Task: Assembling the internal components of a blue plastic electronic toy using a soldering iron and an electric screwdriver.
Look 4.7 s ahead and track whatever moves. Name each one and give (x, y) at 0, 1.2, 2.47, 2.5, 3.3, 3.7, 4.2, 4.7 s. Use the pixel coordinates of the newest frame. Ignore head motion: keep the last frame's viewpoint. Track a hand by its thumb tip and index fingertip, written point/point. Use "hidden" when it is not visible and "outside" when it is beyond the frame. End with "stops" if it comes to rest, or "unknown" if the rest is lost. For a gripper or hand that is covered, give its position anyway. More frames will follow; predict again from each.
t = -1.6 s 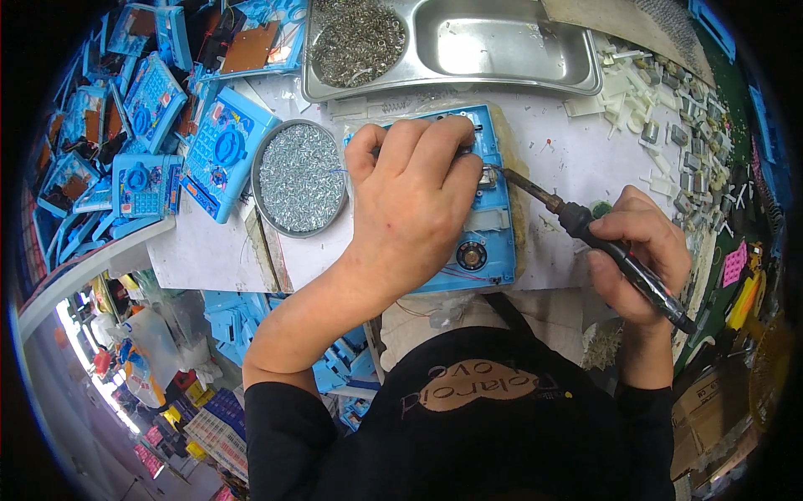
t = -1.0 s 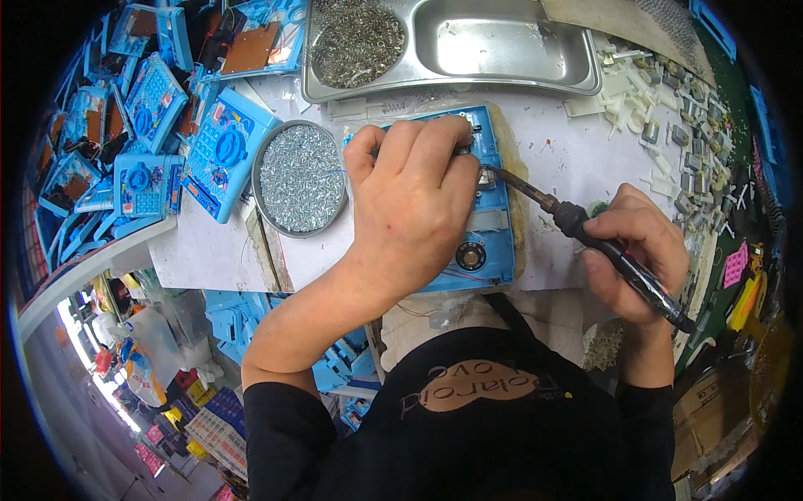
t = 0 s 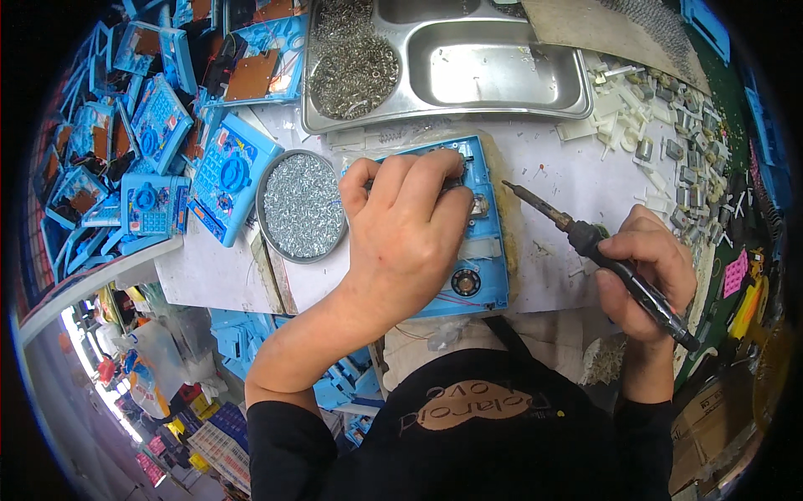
black soldering iron: (605, 256) (589, 266) (598, 260) (598, 260) (599, 259) (598, 259) (599, 260) (597, 265)
right hand: (594, 274)/(607, 243) (578, 278)/(589, 254) (588, 276)/(602, 250) (589, 276)/(603, 251) (588, 275)/(603, 250) (588, 275)/(602, 249) (591, 274)/(603, 250) (587, 282)/(601, 256)

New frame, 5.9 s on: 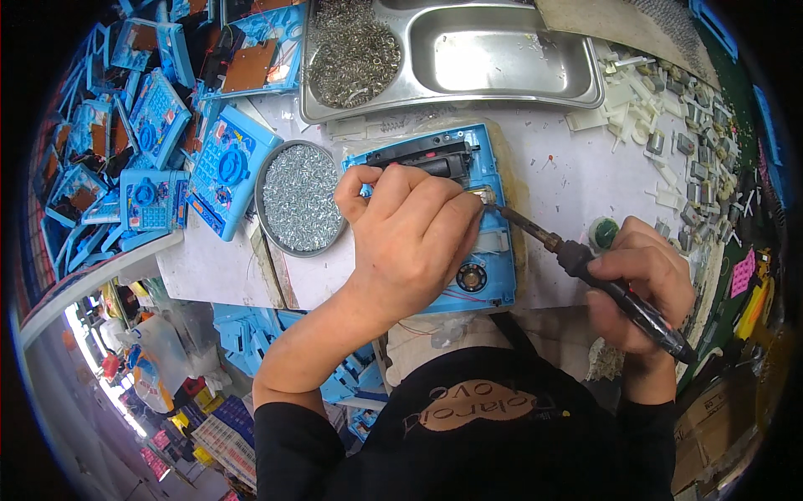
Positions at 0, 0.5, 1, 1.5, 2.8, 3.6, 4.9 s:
black soldering iron: (595, 273) (603, 273) (605, 270) (614, 257) (447, 183) (469, 171) (534, 265)
left hand: (463, 211)/(474, 203) (464, 210)/(473, 204) (463, 225)/(465, 189) (364, 210)/(355, 195) (418, 213)/(418, 200) (424, 209)/(418, 204) (420, 197)/(415, 198)
right hand: (589, 286)/(599, 264) (593, 288)/(606, 263) (597, 287)/(611, 260) (611, 281)/(622, 246) (440, 201)/(395, 159) (449, 201)/(416, 156) (520, 271)/(514, 249)

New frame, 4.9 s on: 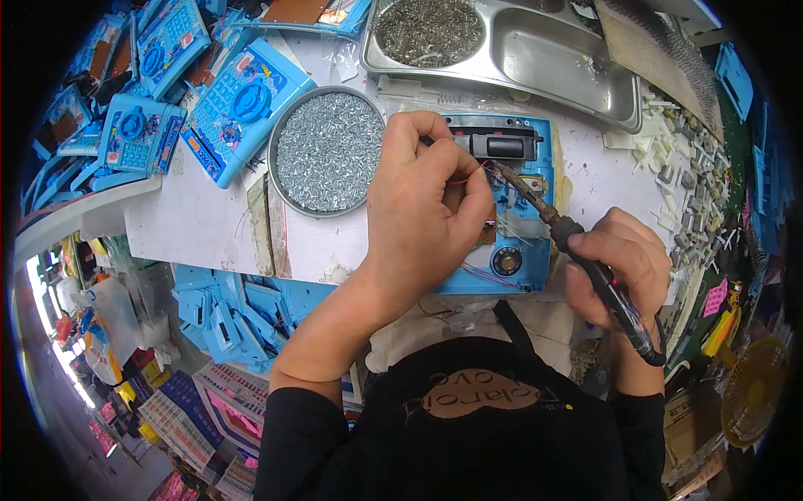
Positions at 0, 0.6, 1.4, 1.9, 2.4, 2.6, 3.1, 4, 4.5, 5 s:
black soldering iron: (585, 253) (593, 247) (584, 237) (585, 238) (601, 253) (609, 256) (661, 250) (647, 288) (612, 289) (603, 287)
left hand: (472, 173)/(469, 173) (476, 173)/(469, 173) (477, 173)/(467, 172) (475, 173)/(465, 171) (473, 169)/(465, 170) (473, 169)/(463, 170) (511, 227)/(526, 218) (485, 248)/(498, 242) stops
right hand: (564, 258)/(575, 235) (580, 259)/(590, 232) (572, 249)/(579, 221) (568, 251)/(579, 217) (585, 267)/(599, 235) (594, 270)/(610, 237) (646, 274)/(667, 230) (648, 312)/(653, 270) (599, 302)/(597, 276) (590, 301)/(590, 273)

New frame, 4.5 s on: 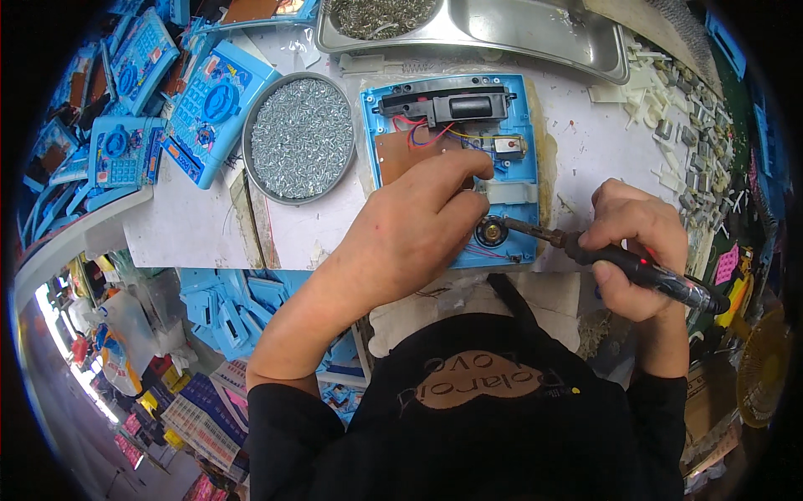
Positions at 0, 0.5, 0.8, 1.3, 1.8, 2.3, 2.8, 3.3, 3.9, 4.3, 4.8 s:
black soldering iron: (610, 256) (600, 254) (592, 256) (643, 264) (530, 195) (523, 215) (532, 219) (631, 262) (603, 260) (601, 258) (615, 258)
small round speaker: (491, 232) (491, 232) (493, 235) (510, 207) (505, 212) (490, 229) stops
right hand: (597, 271)/(591, 241) (586, 270)/(583, 239) (577, 273)/(577, 239) (641, 285)/(649, 238) (515, 226)/(496, 193) (511, 242)/(481, 215) (502, 237)/(500, 214) (612, 267)/(615, 231) (581, 266)/(579, 238) (576, 263)/(575, 237) (593, 263)/(595, 234)

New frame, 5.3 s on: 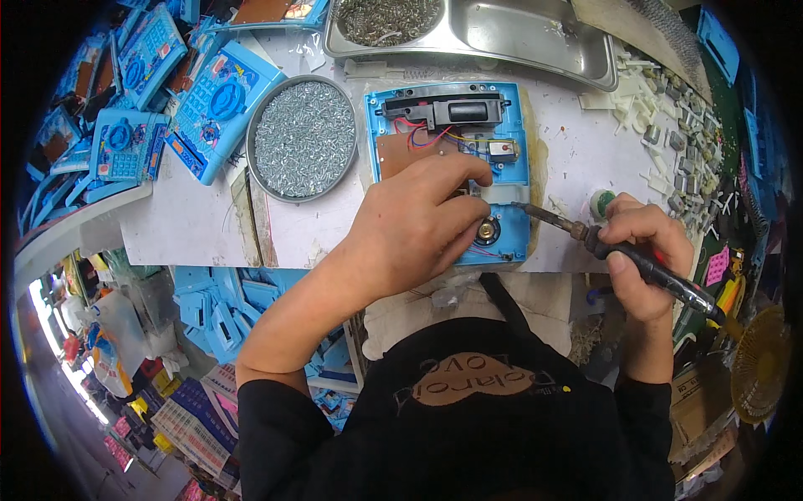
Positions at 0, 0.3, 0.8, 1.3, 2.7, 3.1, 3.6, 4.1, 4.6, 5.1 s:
black soldering iron: (622, 254) (608, 258) (597, 261) (595, 261) (770, 287) hidden hidden hidden hidden hidden
left hand: (465, 224)/(481, 210) (459, 229)/(477, 214) (462, 231)/(470, 219) (461, 231)/(470, 217) (446, 220)/(460, 207) (435, 225)/(456, 205) (428, 217)/(441, 195) (468, 179)/(486, 151) (471, 183)/(486, 158) (468, 188)/(488, 158)
right hand: (606, 260)/(607, 228) (590, 265)/(589, 239) (574, 266)/(570, 243) (570, 263)/(567, 240) (769, 248)/(771, 249) (527, 257)/(538, 240) (502, 237)/(524, 223) (509, 147)/(535, 151) (512, 151)/(535, 152) (514, 158)/(529, 157)

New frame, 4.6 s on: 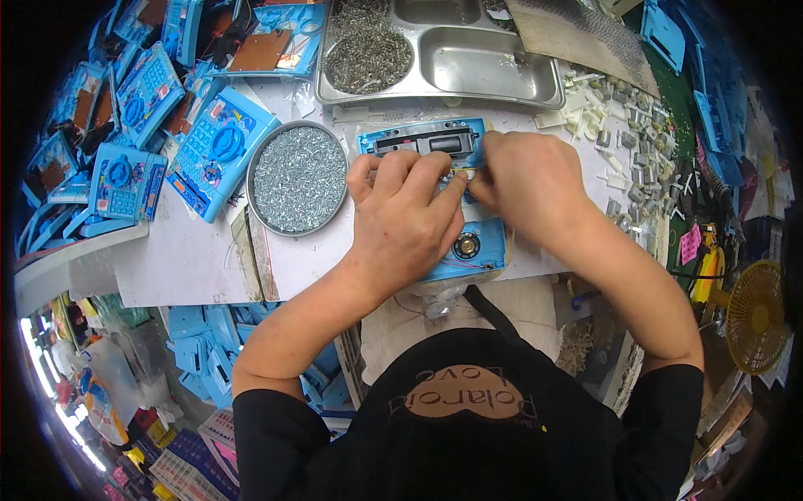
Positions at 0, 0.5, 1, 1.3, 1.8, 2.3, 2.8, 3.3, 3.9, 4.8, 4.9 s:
blue plastic back cover: (664, 35) (664, 35) (663, 34) (660, 31) (712, 62) (602, 161) (448, 181) (442, 192) stops
left hand: (449, 205)/(460, 182) (447, 210)/(462, 182) (443, 202)/(442, 182) (437, 196)/(447, 176) (456, 153)/(460, 129) (442, 195)/(465, 132) (415, 225)/(361, 159) (418, 220)/(377, 146) (404, 243)/(361, 190) (400, 288)/(374, 209) (402, 287)/(375, 208)
right hand: (481, 174)/(501, 172) (484, 179)/(496, 177) (674, 48)/(676, 34) (670, 52)/(668, 41) (733, 77)/(728, 73) (630, 259)/(591, 170) (519, 244)/(540, 166) (501, 248)/(514, 184) (495, 254)/(490, 183) (502, 254)/(479, 184) (504, 253)/(480, 184)

